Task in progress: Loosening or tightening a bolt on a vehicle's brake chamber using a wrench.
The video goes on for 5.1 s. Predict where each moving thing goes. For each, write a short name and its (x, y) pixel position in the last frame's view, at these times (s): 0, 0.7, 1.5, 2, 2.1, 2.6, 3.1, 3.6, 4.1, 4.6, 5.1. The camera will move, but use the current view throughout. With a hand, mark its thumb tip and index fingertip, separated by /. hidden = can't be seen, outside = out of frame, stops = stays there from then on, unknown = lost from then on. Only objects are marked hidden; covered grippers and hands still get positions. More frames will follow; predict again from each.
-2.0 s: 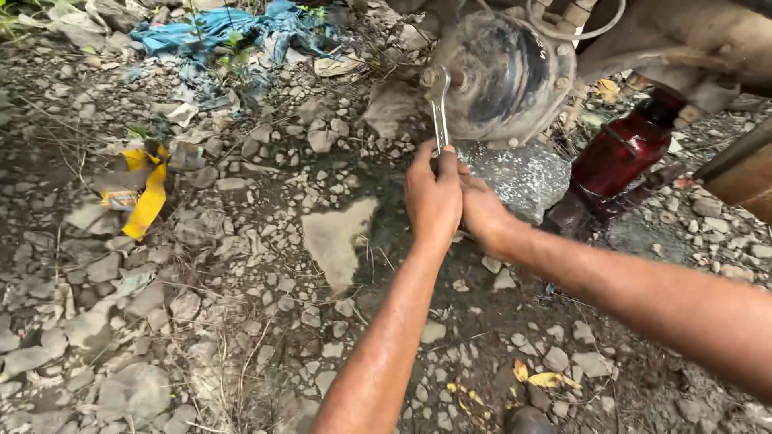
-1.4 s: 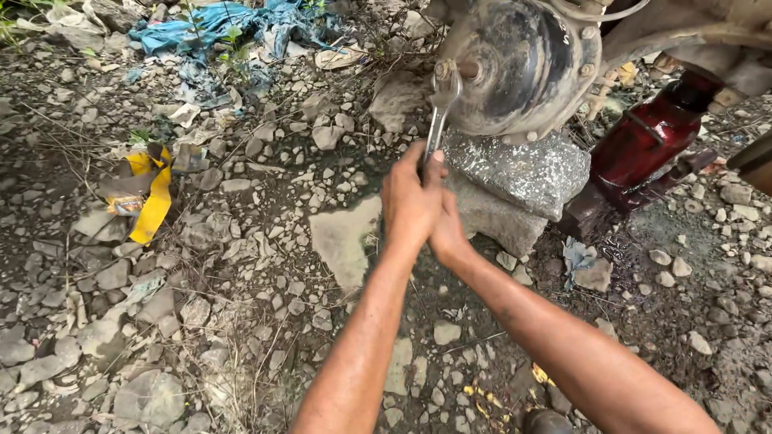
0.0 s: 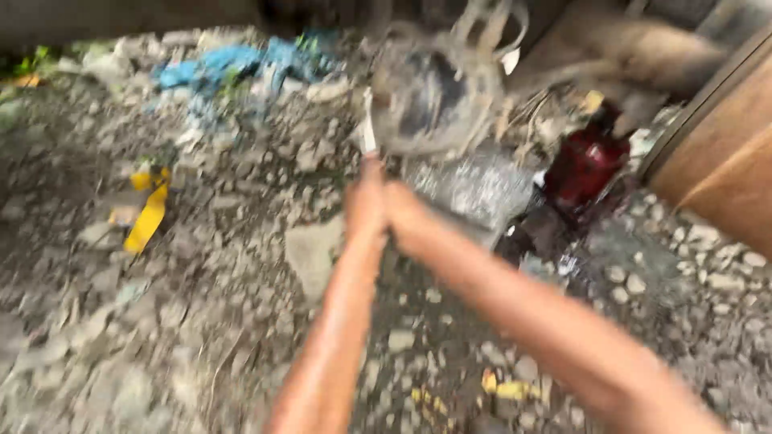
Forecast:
silver open-ended wrench: (369, 147) (390, 168) (366, 154) (402, 158) (410, 162) (369, 172) (356, 156) (359, 155) (351, 164) (348, 153) (382, 152)
rusty hex-head brake chamber bolt: (378, 99) (388, 110) (381, 111) (393, 105) (399, 109) (376, 117) (376, 117) (372, 116) (367, 119) (359, 114) (384, 102)
left hand: (372, 157)/(386, 178) (397, 181)/(399, 177) (365, 163)/(375, 185) (405, 157)/(418, 174) (414, 175)/(426, 192) (380, 176)/(376, 171) (359, 163)/(360, 146) (362, 159)/(367, 153) (328, 160)/(341, 154) (345, 160)/(348, 173) (384, 170)/(391, 184)
right hand: (369, 180)/(356, 196) (400, 228)/(393, 231) (359, 184)/(344, 187) (415, 185)/(395, 194) (428, 186)/(414, 207) (368, 230)/(360, 236) (345, 196)/(339, 190) (357, 177)/(335, 186) (362, 174)/(343, 206) (347, 163)/(338, 154) (392, 157)/(375, 184)

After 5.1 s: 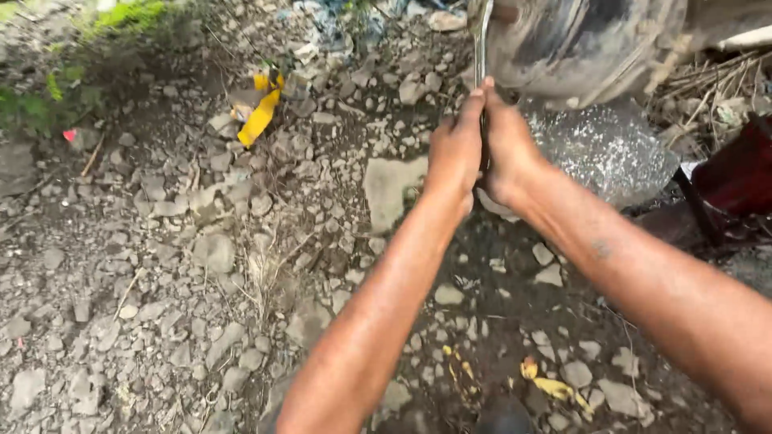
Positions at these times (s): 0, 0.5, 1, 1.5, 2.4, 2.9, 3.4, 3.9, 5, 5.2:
silver open-ended wrench: (480, 75) (469, 94) (458, 105) (458, 92) (444, 56) (470, 100) (467, 112) (467, 88) (483, 81) (479, 78)
rusty hex-head brake chamber bolt: (495, 12) (485, 35) (485, 35) (483, 45) (485, 39) (487, 36) (487, 36) (487, 36) (501, 39) (497, 34)
left hand: (475, 93)/(483, 117) (472, 108)/(475, 107) (456, 112)/(455, 107) (453, 101)/(460, 107) (439, 70)/(448, 108) (473, 114)/(484, 120) (467, 121)/(474, 117) (458, 96)/(461, 75) (469, 87)/(469, 86) (468, 87)/(470, 95)
right hand: (490, 83)/(463, 110) (476, 141)/(446, 149) (437, 152)/(428, 157) (450, 121)/(427, 130) (443, 94)/(420, 106) (478, 139)/(448, 149) (446, 160)/(438, 161) (441, 129)/(431, 133) (471, 119)/(452, 111) (470, 107)/(442, 106)

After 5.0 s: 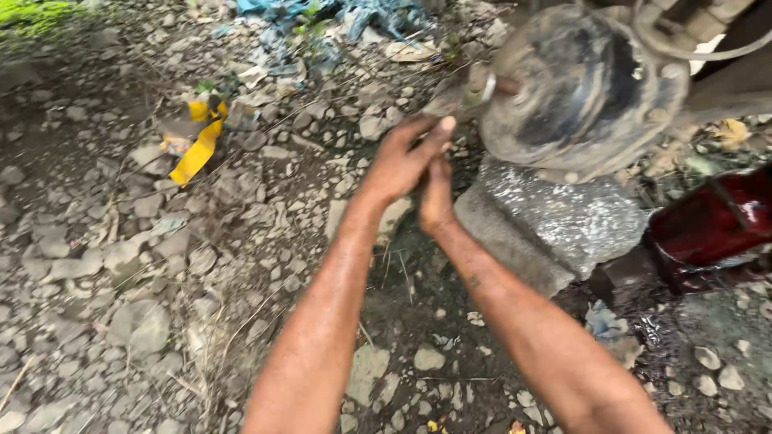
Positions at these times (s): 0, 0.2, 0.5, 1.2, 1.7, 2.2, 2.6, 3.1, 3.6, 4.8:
silver open-ended wrench: (455, 116) (451, 112) (451, 116) (468, 142) (459, 152) (453, 146) (445, 123) (454, 124) (492, 118) (478, 141)
rusty hex-head brake chamber bolt: (492, 83) (488, 76) (485, 77) (500, 95) (501, 96) (501, 96) (490, 89) (497, 93) hidden (517, 80)
left hand: (448, 127)/(440, 119) (446, 126)/(440, 128) (449, 132)/(440, 137) (466, 157)/(466, 189) (470, 169)/(476, 176) (460, 159)/(458, 155) (446, 139)/(452, 122) (451, 143)/(447, 172) (498, 136)/(494, 175) (481, 160)/(479, 156)
right hand: (440, 153)/(417, 141) (440, 141)/(407, 136) (433, 142)/(411, 149) (476, 156)/(441, 189) (456, 204)/(432, 215) (430, 197)/(421, 188) (410, 157)/(403, 158) (431, 158)/(413, 158) (495, 169)/(462, 188) (457, 194)/(446, 185)

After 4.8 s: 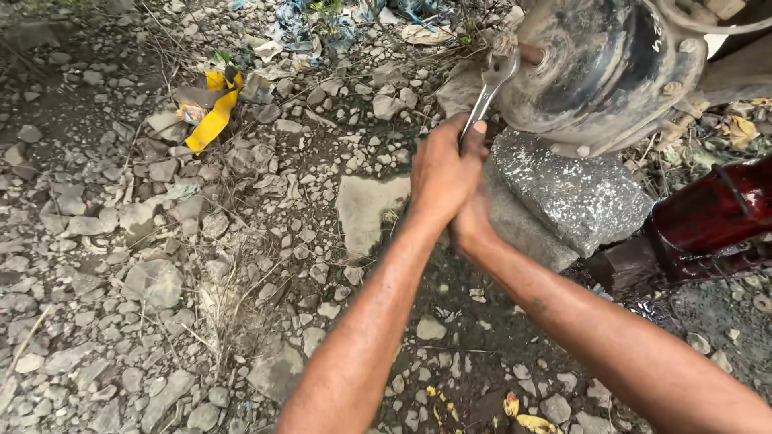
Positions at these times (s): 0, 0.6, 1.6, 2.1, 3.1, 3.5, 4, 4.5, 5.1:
silver open-ended wrench: (478, 112) (466, 99) (473, 147) (464, 109) (478, 96) (475, 151) (472, 117) (467, 103) (462, 108)
rusty hex-head brake chamber bolt: (516, 49) (510, 58) (508, 68) stops
left hand: (479, 125)/(478, 124) (463, 113)/(462, 119) (487, 163)/(490, 164) (464, 123)/(459, 101) (479, 103)/(493, 132) (492, 162)/(490, 154) (483, 127)/(477, 114) (478, 113)/(478, 95) (442, 118)/(436, 99)
right hand: (455, 164)/(445, 158) (439, 133)/(421, 132) (469, 215)/(447, 219) (428, 154)/(428, 140) (482, 132)/(451, 146) (464, 217)/(448, 218) (446, 174)/(440, 164) (447, 142)/(426, 151) (468, 127)/(426, 148)

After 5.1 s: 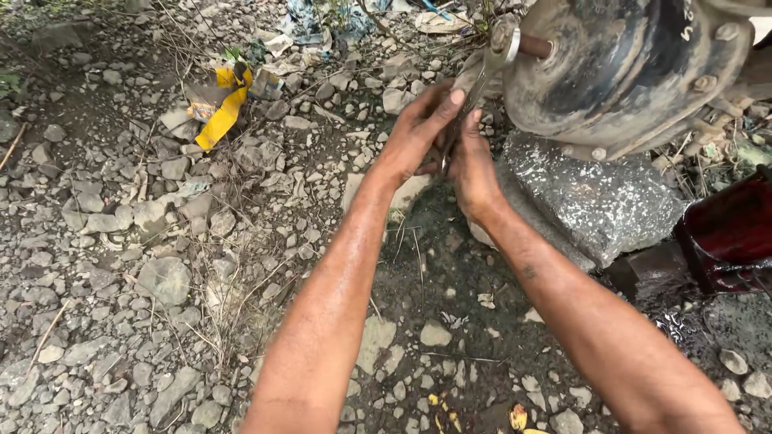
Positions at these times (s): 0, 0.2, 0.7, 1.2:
silver open-ended wrench: (474, 93) (473, 91) (471, 54) (499, 140)
rusty hex-head brake chamber bolt: (520, 42) (516, 42) (520, 51) (524, 63)
left hand: (450, 104)/(448, 83) (470, 118)/(464, 117) (477, 71)/(476, 91) (509, 163)/(505, 170)
right hand: (480, 114)/(436, 137) (466, 120)/(437, 128) (459, 99)/(434, 111) (503, 199)/(475, 206)

